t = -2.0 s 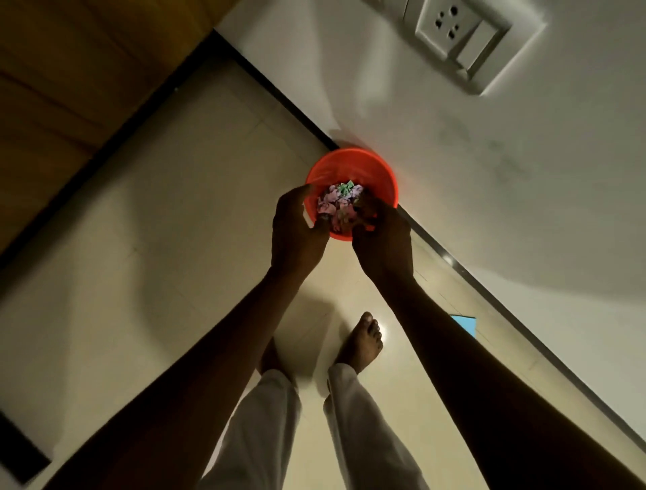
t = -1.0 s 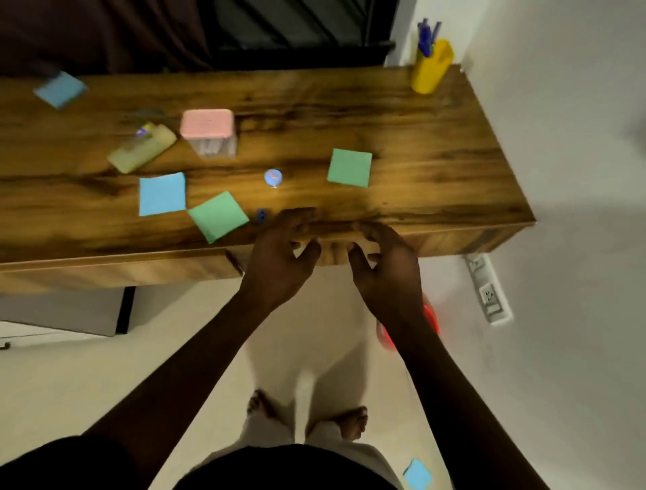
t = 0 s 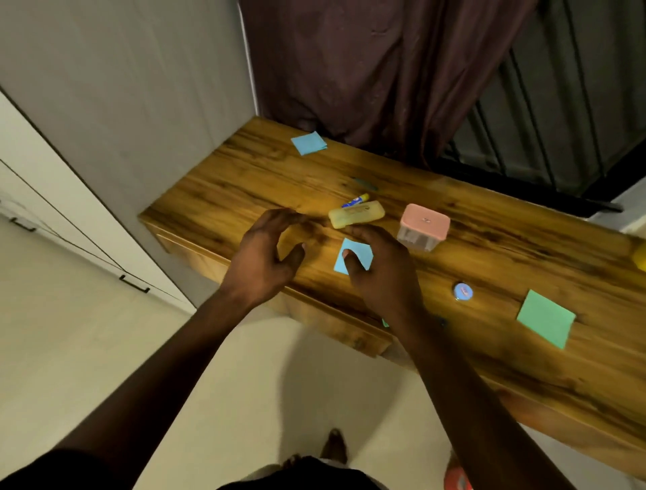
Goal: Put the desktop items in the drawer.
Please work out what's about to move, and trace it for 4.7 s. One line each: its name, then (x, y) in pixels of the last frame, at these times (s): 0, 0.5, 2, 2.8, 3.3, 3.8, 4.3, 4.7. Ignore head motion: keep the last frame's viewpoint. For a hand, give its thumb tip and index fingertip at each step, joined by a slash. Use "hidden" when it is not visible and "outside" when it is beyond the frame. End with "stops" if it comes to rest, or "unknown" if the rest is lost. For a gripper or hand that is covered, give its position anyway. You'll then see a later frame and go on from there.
wooden desk drawer: (288, 306) (288, 306) (280, 305) (268, 303) (264, 309) (255, 321) (242, 337) (246, 348)
left hand: (304, 245)/(305, 216) (270, 267)/(271, 235) (211, 268)/(227, 275) (238, 289)/(242, 290) (239, 308)/(239, 309) (220, 339)/(203, 345) (210, 364)/(192, 376) (217, 362)/(202, 373)
right hand: (345, 251)/(352, 228) (307, 275)/(318, 250) (293, 321)/(295, 314) (262, 300)/(268, 301) (254, 313)/(264, 321) (234, 347)/(242, 365) (209, 370)/(225, 383) (215, 369)/(229, 383)

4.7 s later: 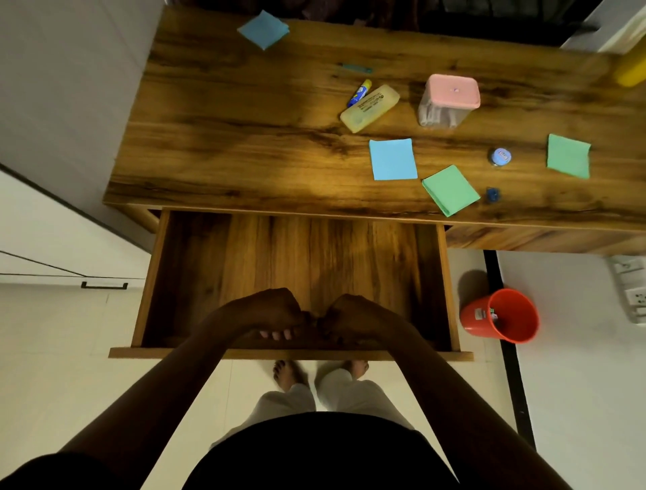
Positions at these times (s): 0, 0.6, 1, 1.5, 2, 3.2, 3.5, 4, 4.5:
clear container with pink lid: (449, 100) (449, 100) (449, 100) (440, 104) (295, 192) (199, 227) stops
left hand: (310, 318)/(297, 334) (412, 177)/(402, 175) (437, 105)/(416, 101) (417, 110)/(420, 107) (260, 206)/(265, 189) (196, 242)/(202, 242) (247, 246)/(253, 245) (341, 148)/(332, 139) (358, 112)/(348, 111)
right hand: (312, 323)/(326, 330) (457, 164)/(450, 169) (474, 117)/(476, 116) (466, 106)/(463, 111) (322, 201)/(330, 203) (221, 232)/(243, 233) (261, 232)/(265, 233) (374, 171)/(370, 167) (377, 121)/(388, 107)

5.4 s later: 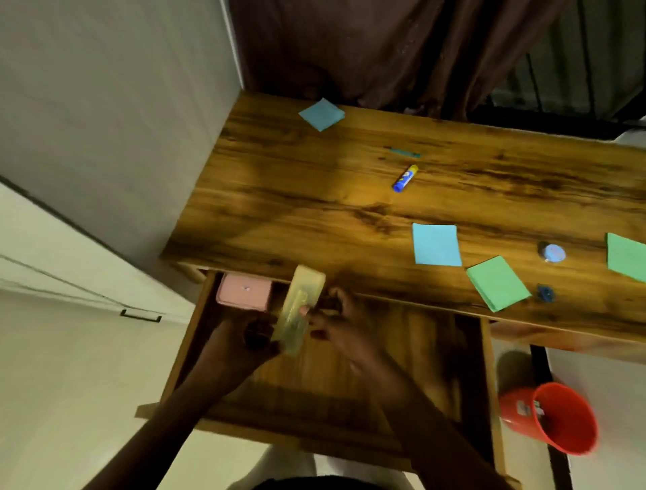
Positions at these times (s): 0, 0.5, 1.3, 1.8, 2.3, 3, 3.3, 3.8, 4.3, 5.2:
pale yellow case: (298, 309) (229, 345) (229, 341) hidden hidden hidden hidden (229, 341) stops
blue and yellow glue stick: (405, 179) (405, 179) (405, 179) (405, 179) (405, 179) (405, 183) (408, 193) (331, 289) (279, 367) (274, 376)
small teal pen-like stick: (404, 153) (404, 153) (404, 153) (404, 153) (404, 153) (414, 151) (404, 159) (315, 246) (260, 351) (254, 364)
left hand: (282, 348)/(277, 322) (227, 379)/(226, 372) (226, 377)/(222, 368) (255, 336)/(256, 310) (343, 225)/(343, 211) (404, 165)/(407, 145) (391, 170)/(392, 166) (314, 266)/(302, 261) (265, 361)/(255, 353) (253, 355)/(251, 357)
right hand: (302, 310)/(316, 295) (223, 350)/(248, 336) (235, 349)/(247, 338) (261, 323)/(265, 318) (373, 221)/(375, 221) (406, 178)/(413, 169) (404, 189)/(411, 176) (326, 293)/(340, 266) (277, 361)/(281, 343) (285, 360)/(286, 342)

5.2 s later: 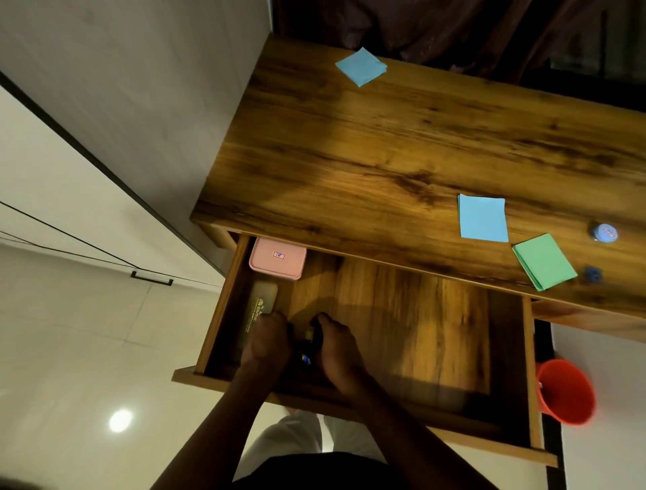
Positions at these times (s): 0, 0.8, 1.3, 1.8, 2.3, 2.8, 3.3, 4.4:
small round jar with blue lid: (605, 233) (605, 233) (605, 233) (608, 235) (596, 233) (393, 267) (297, 305) (294, 301)
small dark blue sharpener: (593, 275) (593, 275) (593, 275) (597, 281) (601, 288) (448, 280) (324, 302) hidden
left hand: (287, 324)/(283, 326) (359, 284)/(355, 284) (532, 265)/(522, 259) (598, 257)/(632, 228) (614, 243)/(625, 220) (412, 284)/(408, 256) (299, 304)/(301, 301) (431, 262)/(434, 247)
right hand: (318, 330)/(318, 312) (369, 300)/(375, 296) (569, 281)/(571, 273) (596, 277)/(591, 264) (610, 296)/(610, 278) (447, 290)/(447, 264) (318, 306)/(318, 291) (469, 276)/(472, 258)

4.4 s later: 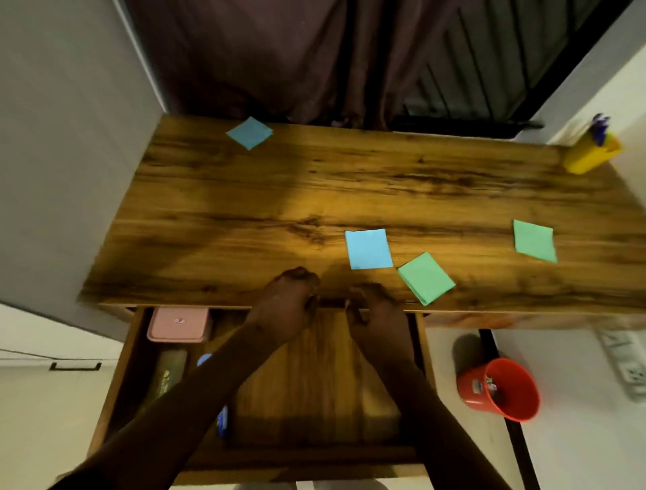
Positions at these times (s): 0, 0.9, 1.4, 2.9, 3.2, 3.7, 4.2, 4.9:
blue sticky note pad: (368, 249) (348, 293) (339, 411) stops
green sticky note pad: (426, 278) (401, 307) (390, 402) (384, 415) stops
green sticky note pad: (534, 240) (534, 240) (534, 240) (534, 240) (534, 240) (497, 269) (430, 267) (323, 233)
left hand: (313, 300)/(317, 286) (332, 329)/(348, 305) (333, 389)/(338, 380) (456, 308)/(446, 308) (498, 281)/(488, 279) (500, 277)/(488, 274) (392, 263)/(390, 257) (267, 166)/(250, 141)
right hand: (348, 307)/(350, 290) (412, 326)/(402, 311) (390, 386)/(381, 376) (485, 297)/(479, 288) (505, 265)/(518, 241) (486, 306)/(492, 280) (457, 278)/(446, 262) (335, 230)/(331, 220)

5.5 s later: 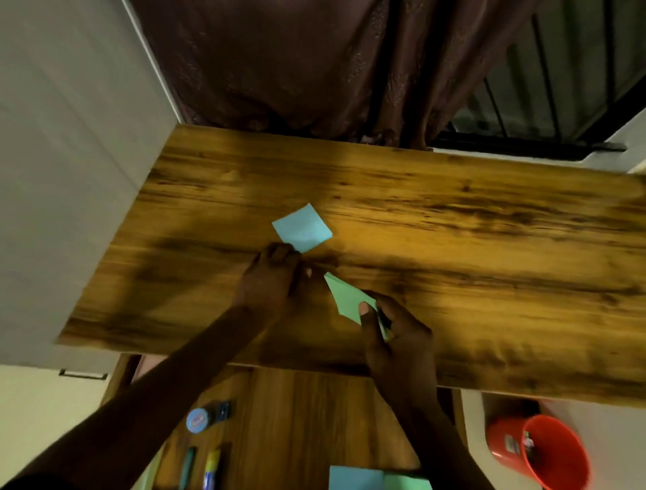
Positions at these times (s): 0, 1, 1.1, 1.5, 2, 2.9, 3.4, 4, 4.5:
green sticky note pad: (352, 302) (416, 451) (414, 457) (408, 453) (398, 441) (417, 484) outside hidden hidden
blue sticky note pad: (302, 228) (346, 339) (352, 386) (340, 461) (357, 439) (396, 476) outside hidden hidden
left hand: (304, 270)/(299, 260) (336, 341)/(328, 319) (339, 387)/(335, 366) (329, 458)/(322, 434) (351, 437)/(340, 391) (398, 458)/(402, 426) outside outside outside
right hand: (366, 308)/(364, 292) (420, 431)/(410, 407) (415, 431)/(400, 405) (396, 431)/(379, 407) (401, 425)/(393, 390) (429, 483)/(424, 443) outside outside outside

